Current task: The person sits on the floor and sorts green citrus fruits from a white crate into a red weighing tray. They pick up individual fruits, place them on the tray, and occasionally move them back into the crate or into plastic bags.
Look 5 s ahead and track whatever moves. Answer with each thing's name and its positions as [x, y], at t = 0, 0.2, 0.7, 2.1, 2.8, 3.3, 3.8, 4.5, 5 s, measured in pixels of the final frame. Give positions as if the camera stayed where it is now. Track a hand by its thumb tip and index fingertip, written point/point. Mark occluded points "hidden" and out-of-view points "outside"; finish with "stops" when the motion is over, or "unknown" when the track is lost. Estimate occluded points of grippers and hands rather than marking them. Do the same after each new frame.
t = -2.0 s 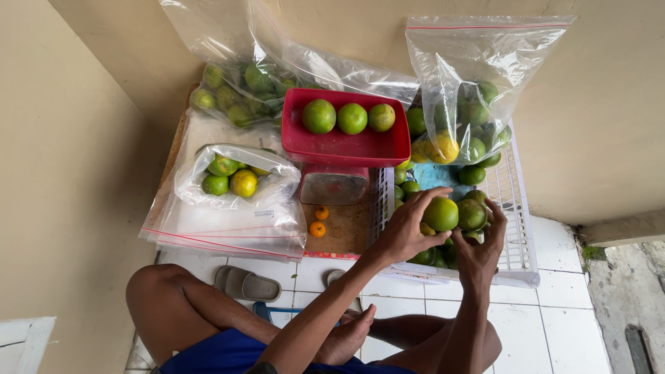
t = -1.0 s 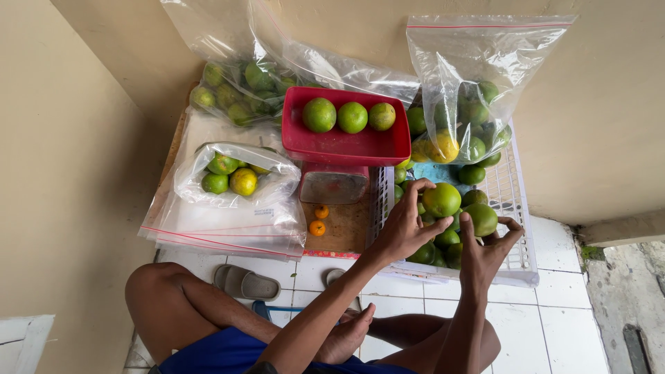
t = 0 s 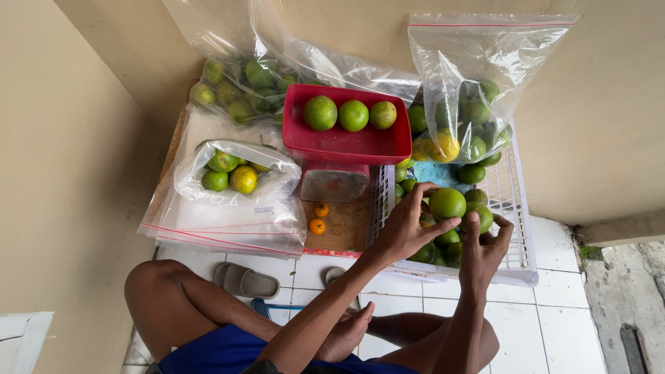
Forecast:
left hand: [455, 222]/[438, 187] [453, 229]/[439, 189] [450, 212]/[440, 200] [456, 222]/[440, 195] [451, 221]/[436, 179] [459, 228]/[445, 188] [449, 210]/[433, 185] [458, 230]/[446, 189] [445, 206]/[440, 195]
right hand: [473, 211]/[488, 211] [481, 215]/[502, 214] [456, 217]/[488, 209] [474, 212]/[481, 208] [451, 215]/[492, 214] [457, 216]/[484, 206] [507, 220]/[489, 221] [454, 219]/[493, 207] [503, 220]/[472, 219]

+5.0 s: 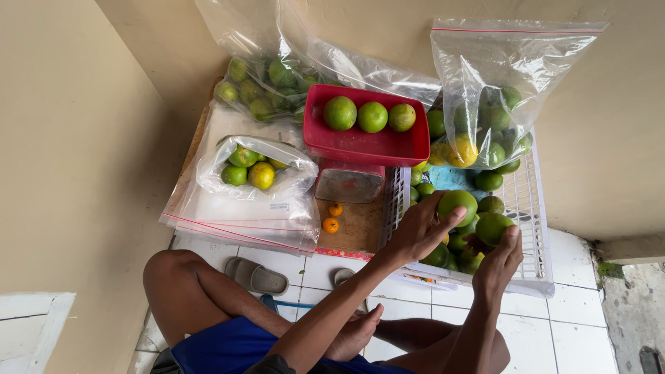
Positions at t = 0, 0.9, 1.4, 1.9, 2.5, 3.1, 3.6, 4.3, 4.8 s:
left hand: [462, 211]/[456, 200] [465, 228]/[461, 185] [464, 229]/[453, 186] [446, 201]/[452, 199] [466, 229]/[451, 180] [451, 205]/[453, 205] [461, 218]/[446, 183] [467, 226]/[455, 211] [464, 227]/[447, 185]
right hand: [520, 228]/[487, 226] [463, 224]/[502, 213] [519, 223]/[487, 229] [464, 226]/[508, 224] [503, 224]/[483, 226] [510, 222]/[493, 226] [474, 233]/[515, 217] [507, 224]/[499, 226] [470, 228]/[517, 216]

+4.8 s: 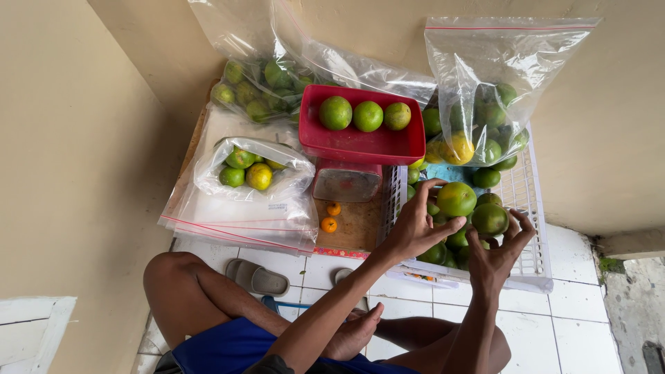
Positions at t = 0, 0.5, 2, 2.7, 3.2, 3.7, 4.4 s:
green citrus fruit with yellow patch: [456, 199] [450, 210] [458, 240] stops
light green citrus fruit: [489, 219] [503, 228] [503, 229] [498, 219] [452, 145] [339, 124] [337, 133]
left hand: [461, 224]/[443, 182] [462, 231]/[456, 188] [461, 248]/[456, 224] [466, 237]/[468, 217] [394, 147]/[399, 123] [268, 134]/[270, 116] [272, 132]/[271, 111]
right hand: [467, 225]/[513, 212] [530, 232]/[502, 226] [532, 231]/[495, 230] [522, 224]/[502, 222] [434, 164]/[470, 132] [318, 142]/[350, 123] [317, 137]/[348, 140]

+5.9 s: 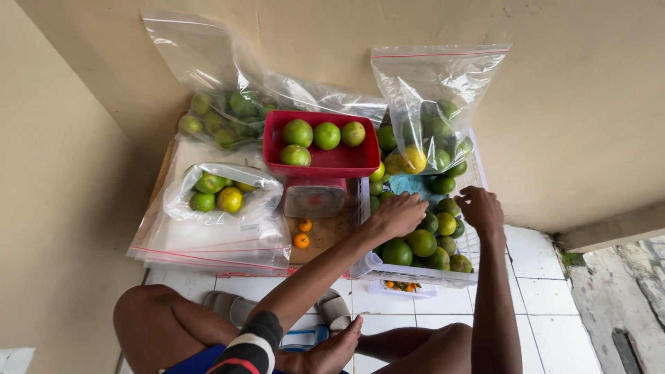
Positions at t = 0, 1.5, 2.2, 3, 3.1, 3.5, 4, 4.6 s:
clear zip bag of green and yellow citrus: [430, 113] [430, 113] [430, 113] [430, 113] [430, 113] [439, 115] [444, 110] [445, 106]
left hand: [423, 215]/[422, 208] [439, 174]/[443, 180] [444, 162]/[444, 171] [447, 165]/[442, 171] [446, 168]/[440, 174] [438, 183]/[433, 187] [436, 183]/[434, 188] [439, 191]/[435, 181]
right hand: [454, 198]/[461, 193] [449, 173]/[470, 160] [444, 170]/[471, 169] [441, 166]/[465, 176] [443, 168]/[464, 176] [451, 160]/[461, 170] [461, 159]/[461, 163] [463, 156]/[460, 153]

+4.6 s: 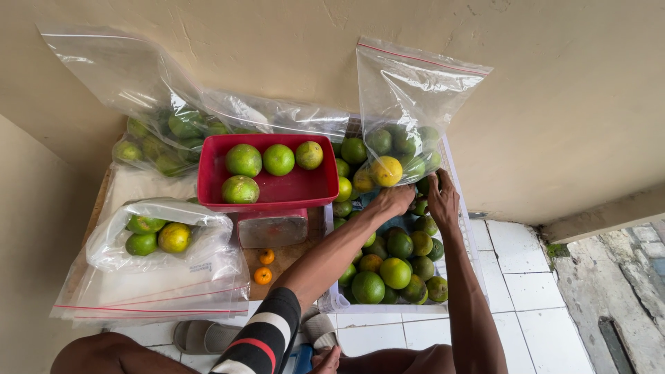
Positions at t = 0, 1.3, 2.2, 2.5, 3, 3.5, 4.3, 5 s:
dark green citrus fruit: hidden [388, 212] [378, 237] [380, 242] [381, 233] [384, 233] stops
green citrus fruit: hidden [431, 200] [418, 252] [416, 254] [418, 249] [423, 252] [433, 256] [426, 257]
clear zip bag of green and yellow citrus: [409, 117] [418, 148] stops
left hand: [414, 204]/[409, 193] [395, 218]/[389, 197] [390, 232]/[384, 217] [387, 235]/[385, 226] [380, 231]/[381, 207] [394, 253]/[374, 200] [398, 261]/[375, 214] [395, 250]/[378, 208]
right hand: [432, 172]/[430, 168] [420, 193]/[429, 195] [445, 244]/[409, 248] [445, 247]/[411, 251] [430, 251]/[434, 235] [404, 263]/[441, 244] [420, 251]/[456, 247] [448, 259]/[428, 249]

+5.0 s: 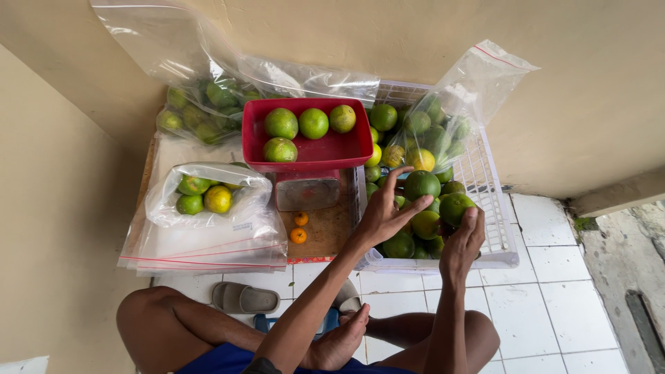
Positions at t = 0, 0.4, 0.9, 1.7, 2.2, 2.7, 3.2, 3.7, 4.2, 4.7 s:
left hand: [429, 201]/[412, 164] [401, 178]/[416, 194] [423, 196]/[410, 162] [426, 200]/[411, 159] [421, 206]/[411, 164] [409, 183]/[410, 185] [422, 212]/[418, 166] [426, 213]/[408, 174] [408, 183]/[409, 192] [418, 202]/[404, 167]
right hand: [479, 211]/[458, 204] [459, 201]/[474, 203] [438, 209]/[484, 191] [486, 210]/[462, 209] [434, 210]/[471, 195] [486, 215]/[458, 208] [429, 201]/[470, 203] [441, 202]/[464, 196] [483, 210]/[453, 208] [438, 202]/[473, 202]

